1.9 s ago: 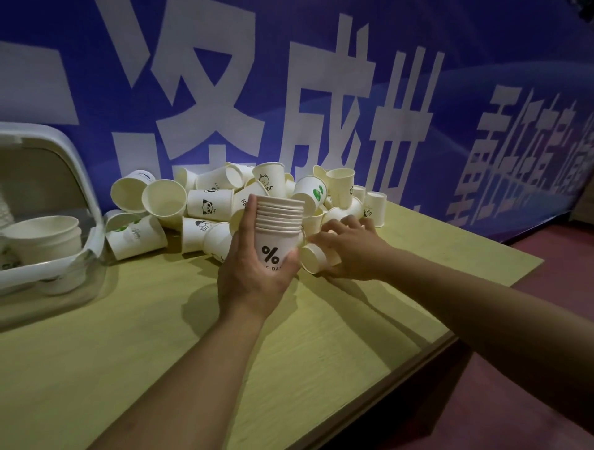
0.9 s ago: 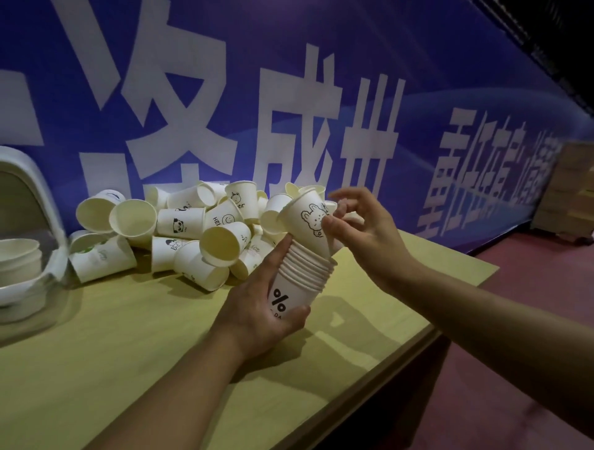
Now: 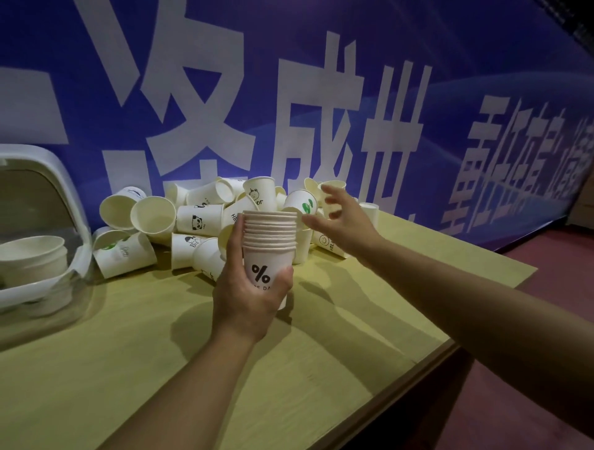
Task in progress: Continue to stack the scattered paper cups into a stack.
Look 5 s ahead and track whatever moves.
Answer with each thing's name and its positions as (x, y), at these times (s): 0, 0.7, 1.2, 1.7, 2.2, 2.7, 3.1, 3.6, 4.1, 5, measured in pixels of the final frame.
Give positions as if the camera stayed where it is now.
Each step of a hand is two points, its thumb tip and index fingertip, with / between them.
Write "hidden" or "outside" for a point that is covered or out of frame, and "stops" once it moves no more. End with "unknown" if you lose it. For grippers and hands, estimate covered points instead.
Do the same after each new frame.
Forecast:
stack of paper cups with % print: (269, 258) (281, 262) (296, 274) (258, 253) (257, 252) (268, 257) (296, 272) (290, 266) (225, 285) (151, 307)
paper cup with green leaf print: (301, 206) (311, 178) (316, 225) hidden hidden hidden hidden hidden hidden hidden
paper cup with girl print: (302, 244) (302, 244) (302, 244) (302, 244) (297, 238) (304, 240) (329, 190) (301, 220) hidden hidden
paper cup with animal outline: (228, 241) (228, 241) (228, 241) (228, 241) (228, 241) (228, 241) (228, 241) (228, 241) (230, 260) (232, 284)
left hand: (290, 265)/(241, 212) (301, 281)/(260, 215) (317, 294)/(281, 222) (282, 263)/(228, 209) (280, 260)/(225, 209) (290, 271)/(243, 214) (314, 293)/(281, 224) (307, 285)/(271, 222) (244, 309)/(199, 213) (178, 329)/(128, 223)
right hand: (301, 214)/(319, 185) (305, 203)/(325, 158) (318, 244)/(307, 208) (307, 247)/(304, 203) (284, 236)/(307, 214) (292, 244)/(308, 214) (327, 190)/(350, 163) (319, 238)/(314, 209) (273, 241)/(264, 213) (249, 289)/(242, 240)

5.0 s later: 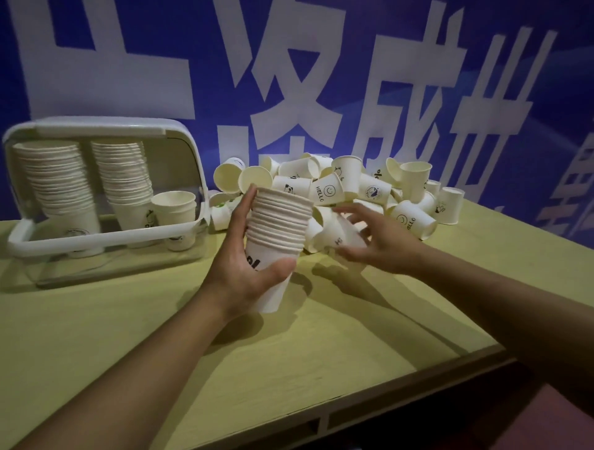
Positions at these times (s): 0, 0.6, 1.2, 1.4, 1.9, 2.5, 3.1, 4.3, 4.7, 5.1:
stack of paper cups with % print: (274, 247) (411, 224) (402, 216) (403, 216) (419, 227) (403, 223) (391, 217) (404, 223) (390, 215) (387, 214)
paper cup with animal outline: (340, 237) (430, 180) hidden hidden hidden hidden hidden hidden hidden hidden
paper cup with girl print: (449, 205) (449, 205) (447, 204) (448, 204) (445, 169) (415, 174) hidden hidden hidden hidden
white paper cup: (414, 180) (414, 180) (414, 180) (414, 180) hidden hidden (413, 177) (419, 175) (395, 177) hidden
left hand: (295, 265)/(259, 181) (434, 225)/(395, 171) (419, 223)/(390, 176) (420, 223)/(390, 176) (435, 237)/(414, 181) (420, 227)/(391, 179) (407, 220)/(376, 179) (424, 233)/(395, 181) (409, 220)/(375, 178) (404, 216)/(368, 176)
right hand: (336, 250)/(333, 208) (447, 182)/(439, 174) (441, 199)/(449, 187) (448, 194)/(451, 192) (453, 179)/(477, 160) (426, 176)/(425, 156) (407, 183)/(427, 160) (417, 176)/(431, 153) (426, 188)/(418, 181) (406, 223)/(410, 199)

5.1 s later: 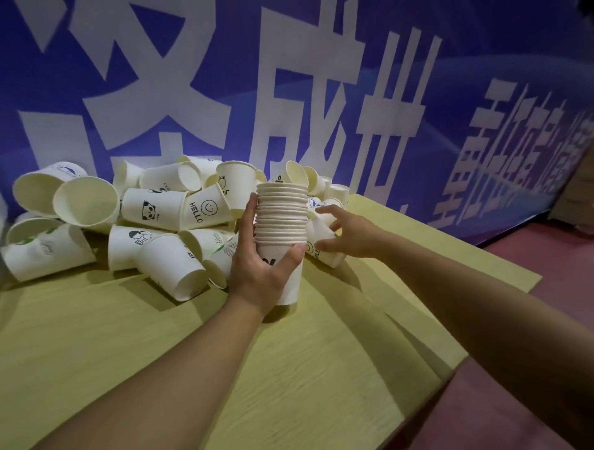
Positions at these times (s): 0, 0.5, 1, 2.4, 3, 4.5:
stack of paper cups with % print: (280, 241) (302, 252) (300, 254) (281, 238) stops
paper cup with HELLO smiley: (325, 241) (352, 162) (312, 179) hidden hidden hidden
paper cup with dark logo: hidden hidden hidden (333, 231) (350, 244) hidden
left hand: (301, 244)/(254, 190) (324, 264)/(286, 197) (323, 260)/(284, 196) (300, 242)/(253, 191) (303, 246)/(258, 191) (303, 247)/(257, 194)
right hand: (313, 242)/(317, 211) (347, 166)/(375, 141) (326, 185)/(337, 165) (328, 245)/(318, 212) (351, 248)/(352, 224) (334, 211)/(339, 192)

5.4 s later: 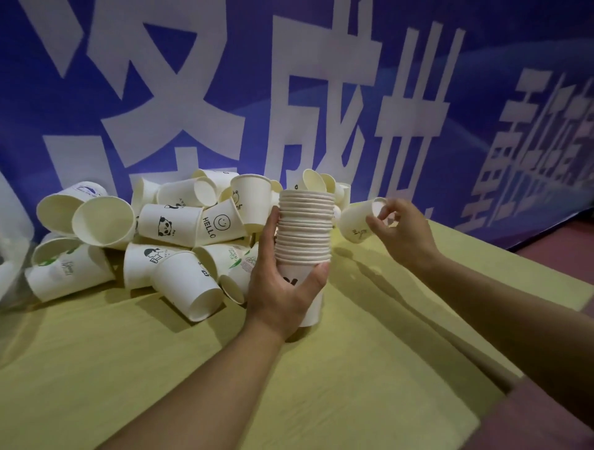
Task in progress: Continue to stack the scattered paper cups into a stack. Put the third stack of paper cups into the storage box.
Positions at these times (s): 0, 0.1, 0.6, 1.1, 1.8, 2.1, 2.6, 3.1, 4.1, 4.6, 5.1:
stack of paper cups with % print: (303, 255) (300, 255) (238, 334) outside hidden outside outside outside outside outside outside
white paper cup with small print: (362, 221) (372, 249) (365, 353) (207, 179) outside outside outside outside outside outside outside
left hand: (328, 264)/(277, 203) (328, 266)/(275, 203) (275, 351)/(202, 235) outside unknown
right hand: (370, 216)/(379, 216) (384, 242)/(398, 234) (378, 412)/(339, 301) (161, 186)/(227, 93) outside outside outside outside outside outside outside

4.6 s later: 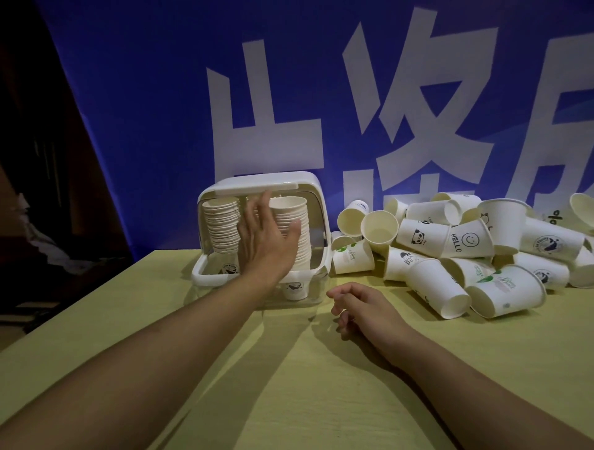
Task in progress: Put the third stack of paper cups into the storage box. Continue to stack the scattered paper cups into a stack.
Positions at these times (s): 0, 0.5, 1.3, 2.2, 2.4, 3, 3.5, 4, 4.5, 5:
stack of paper cups with % print: (292, 239) (292, 239) (292, 239) (296, 240) (302, 232) (304, 220) (302, 219) (303, 230) stops
white paper cup with small print: (288, 204) (292, 200) (236, 252) (239, 272) stops
paper cup with bear print: (437, 289) (437, 289) (437, 289) (437, 289) (437, 289) (437, 289) (437, 289) (437, 289) (418, 285) (366, 287)
left hand: (296, 221)/(269, 191) (294, 204)/(289, 198) (228, 252)/(235, 240) (310, 247)/(274, 220) (317, 239)/(283, 223) (319, 235)/(288, 225) (310, 232)/(293, 229) (318, 259)/(304, 247) (358, 294)/(364, 293) (374, 286)/(349, 247)
right hand: (333, 294)/(325, 297) (335, 295)/(325, 297) (335, 298)/(323, 300) (334, 298)/(323, 301) (334, 299)/(323, 301) (335, 302)/(324, 303) (332, 302)/(322, 304) (357, 286)/(346, 284) (409, 299)/(432, 272) (369, 292)/(389, 268)

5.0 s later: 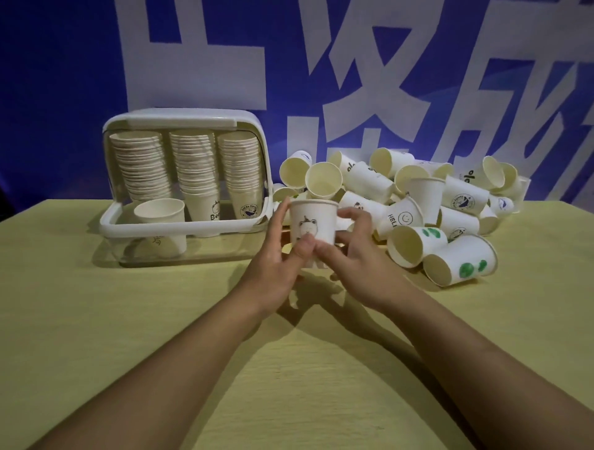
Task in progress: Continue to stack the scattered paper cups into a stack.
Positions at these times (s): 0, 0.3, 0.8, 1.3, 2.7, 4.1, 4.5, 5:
paper cup with bear print: (313, 230) (318, 250) (403, 305) (469, 314) (451, 316) (387, 257) (359, 236) (364, 250)
paper cup with green leaf print: (461, 260) (461, 260) (528, 342) outside (469, 288) hidden hidden hidden
paper cup with green leaf print: (416, 245) (416, 245) (416, 245) (416, 245) (585, 301) (381, 208) (355, 207) (364, 220)
left hand: (320, 230)/(294, 190) (334, 253)/(305, 206) (417, 325)/(409, 243) (482, 334)/(468, 256) (475, 345)/(460, 260) (410, 260)/(369, 186) (380, 234)/(352, 186) (383, 255)/(364, 206)
right hand: (314, 238)/(334, 214) (367, 233)/(358, 228) (487, 350)/(487, 305) outside (564, 287)/(580, 259) (424, 208)/(412, 198) (390, 230)/(381, 212) (389, 238)/(391, 212)

